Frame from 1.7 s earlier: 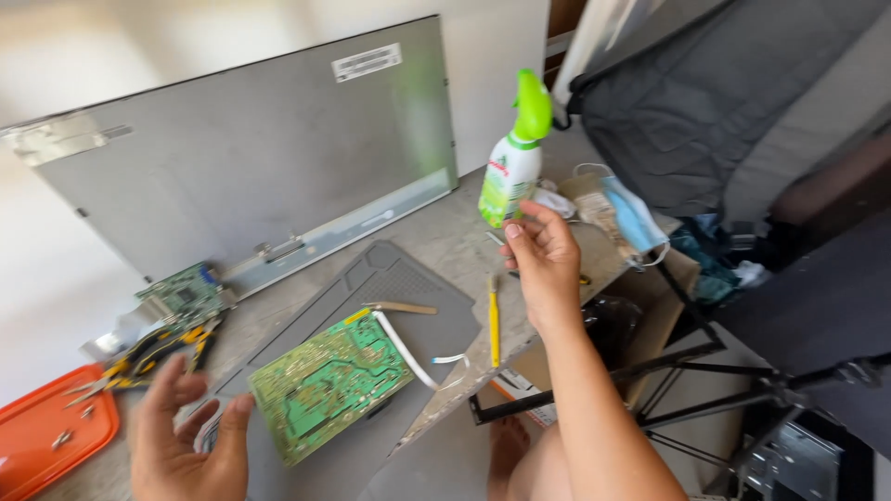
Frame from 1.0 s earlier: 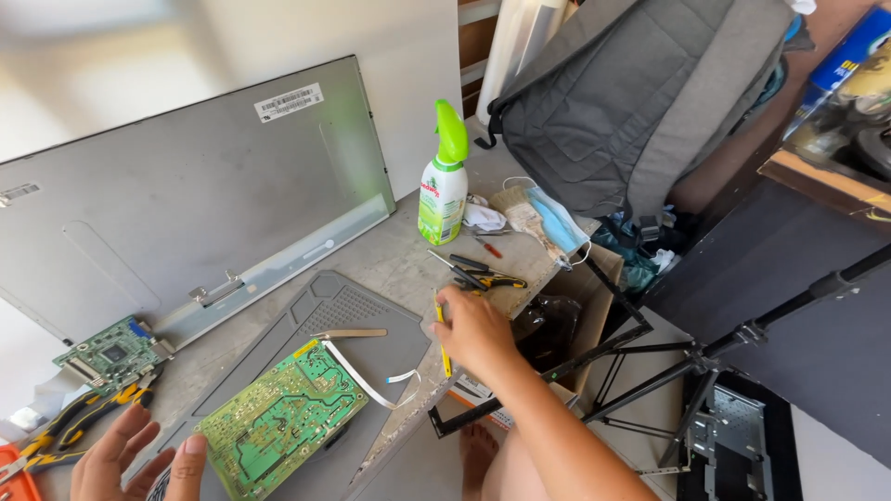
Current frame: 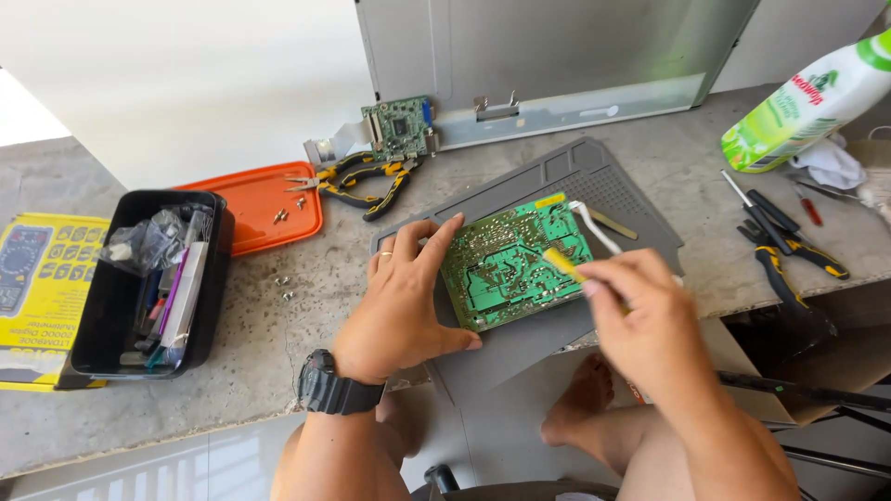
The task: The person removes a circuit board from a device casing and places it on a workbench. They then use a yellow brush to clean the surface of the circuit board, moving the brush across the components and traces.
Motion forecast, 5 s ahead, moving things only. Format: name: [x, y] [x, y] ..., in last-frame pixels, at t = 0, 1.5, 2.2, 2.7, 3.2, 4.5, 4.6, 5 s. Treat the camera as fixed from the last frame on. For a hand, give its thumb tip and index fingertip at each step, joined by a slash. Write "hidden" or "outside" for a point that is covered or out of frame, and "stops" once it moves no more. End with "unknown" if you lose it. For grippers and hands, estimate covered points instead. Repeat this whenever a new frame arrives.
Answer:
yellow brush: [571, 270] [557, 283] [583, 270] [562, 294] [582, 277] [570, 235] [528, 262] [525, 245]
left hand: [474, 347]/[458, 219] [485, 361]/[446, 231] [495, 361]/[446, 233] [496, 359]/[445, 235] [499, 356]/[448, 234] [506, 358]/[442, 235] stops
right hand: [587, 289]/[574, 274] [571, 305]/[554, 298] [591, 294]/[578, 291] [591, 301]/[576, 298] [606, 289]/[594, 281] [580, 260]/[567, 248] [547, 281]/[536, 272] [556, 256]/[541, 247]

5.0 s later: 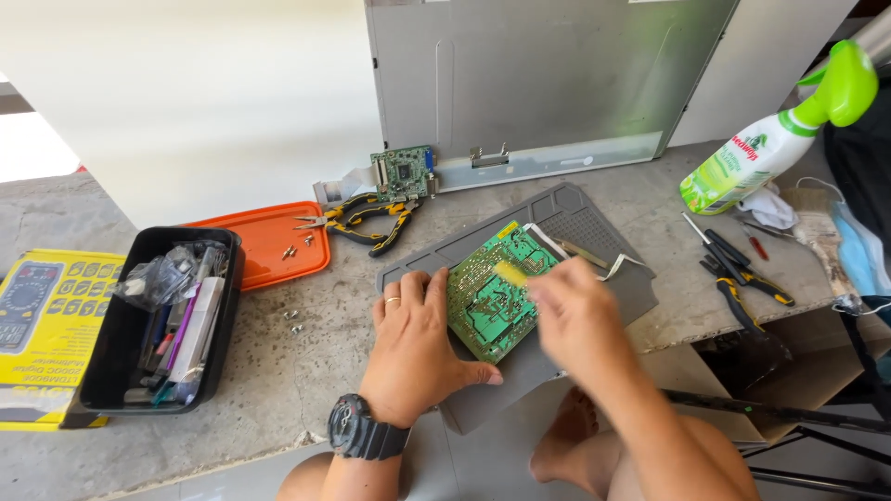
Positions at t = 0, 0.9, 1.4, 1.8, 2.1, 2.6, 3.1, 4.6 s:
yellow brush: [521, 280] [546, 242] [502, 284] [538, 240] [520, 245] [465, 288] [486, 287] outside
left hand: [505, 385]/[442, 270] [494, 378]/[445, 268] [495, 378]/[442, 265] [497, 375]/[436, 254] [504, 376]/[434, 248] [501, 380]/[421, 244] [501, 384]/[423, 243] [609, 406]/[619, 375]
right hand: [548, 290]/[534, 281] [554, 263]/[547, 257] [528, 292]/[515, 286] [551, 258]/[541, 249] [534, 259]/[526, 248] [490, 295]/[478, 285] [505, 301]/[494, 299] outside

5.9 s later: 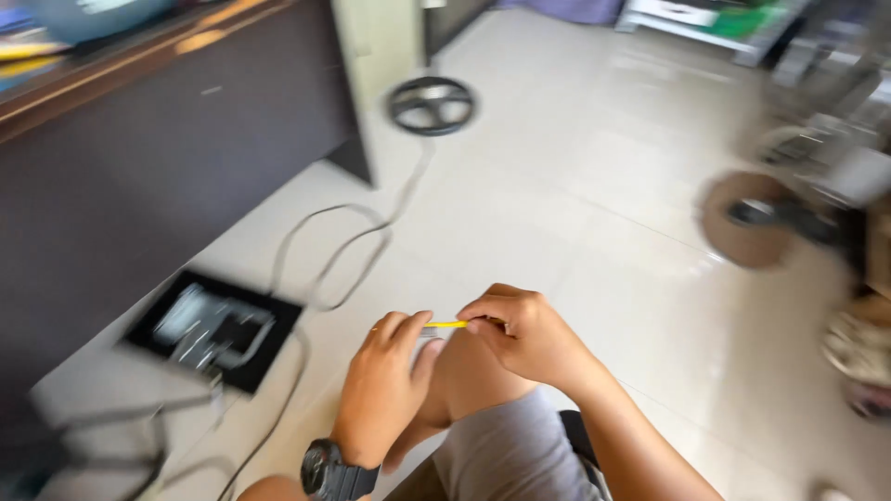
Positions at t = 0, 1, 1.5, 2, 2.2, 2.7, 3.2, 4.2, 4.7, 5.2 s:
yellow brush: [448, 324] [543, 342] [433, 391] [296, 496] outside outside outside outside outside hidden
left hand: [434, 348]/[430, 317] [515, 347]/[520, 330] [416, 410]/[414, 397] outside outside outside outside outside outside unknown
right hand: [478, 324]/[460, 322] [568, 340]/[542, 340] [453, 382]/[433, 390] [311, 474]/outside outside outside outside outside outside unknown

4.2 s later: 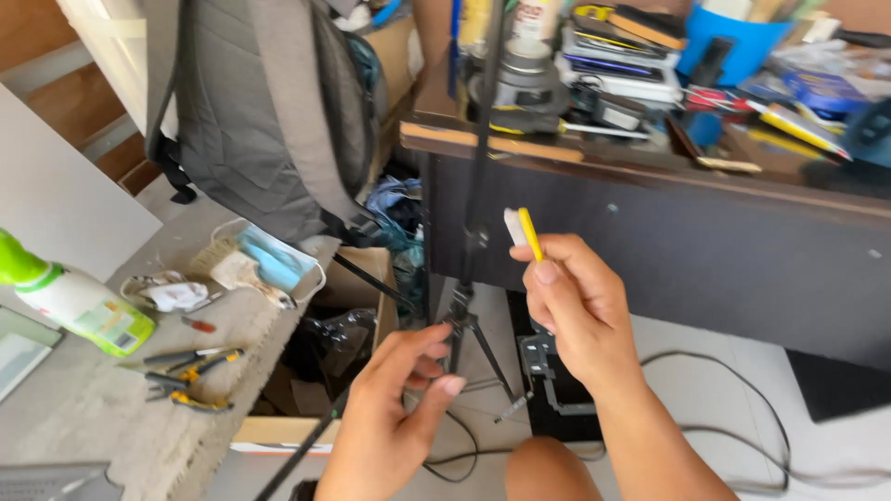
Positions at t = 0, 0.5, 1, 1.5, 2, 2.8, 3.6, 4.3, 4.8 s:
yellow brush: [532, 239] [514, 216] outside outside [296, 64] outside outside outside outside
gray backpack: [258, 118] [258, 118] [258, 118] [258, 118] [250, 155] [216, 119] [243, 102] stops
left hand: [452, 376]/[448, 326] [520, 231]/[516, 207] outside outside [172, 88]/[164, 69] [120, 34]/[118, 12] outside outside outside
right hand: [545, 268]/[518, 262] [523, 132]/[508, 172] outside outside [296, 63]/[276, 60] outside outside outside outside

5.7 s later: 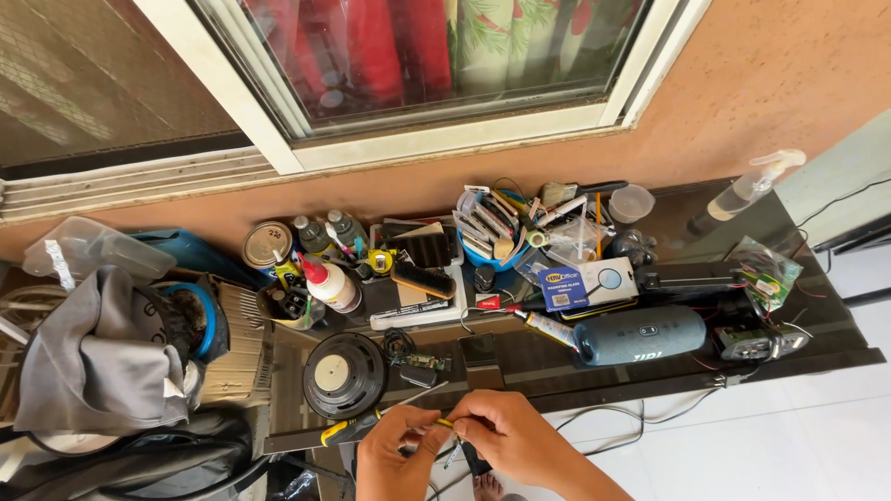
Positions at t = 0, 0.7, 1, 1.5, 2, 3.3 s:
yellow brush: [444, 423] [443, 434] [414, 456] [377, 481] outside outside
left hand: [444, 426]/[440, 415] [437, 447]/[431, 451] [413, 462]/[419, 458] [374, 492]/[381, 481] outside outside
right hand: [455, 422]/[450, 432] [457, 436]/[442, 432] [419, 455]/[420, 465] [380, 477]/[384, 490] outside outside

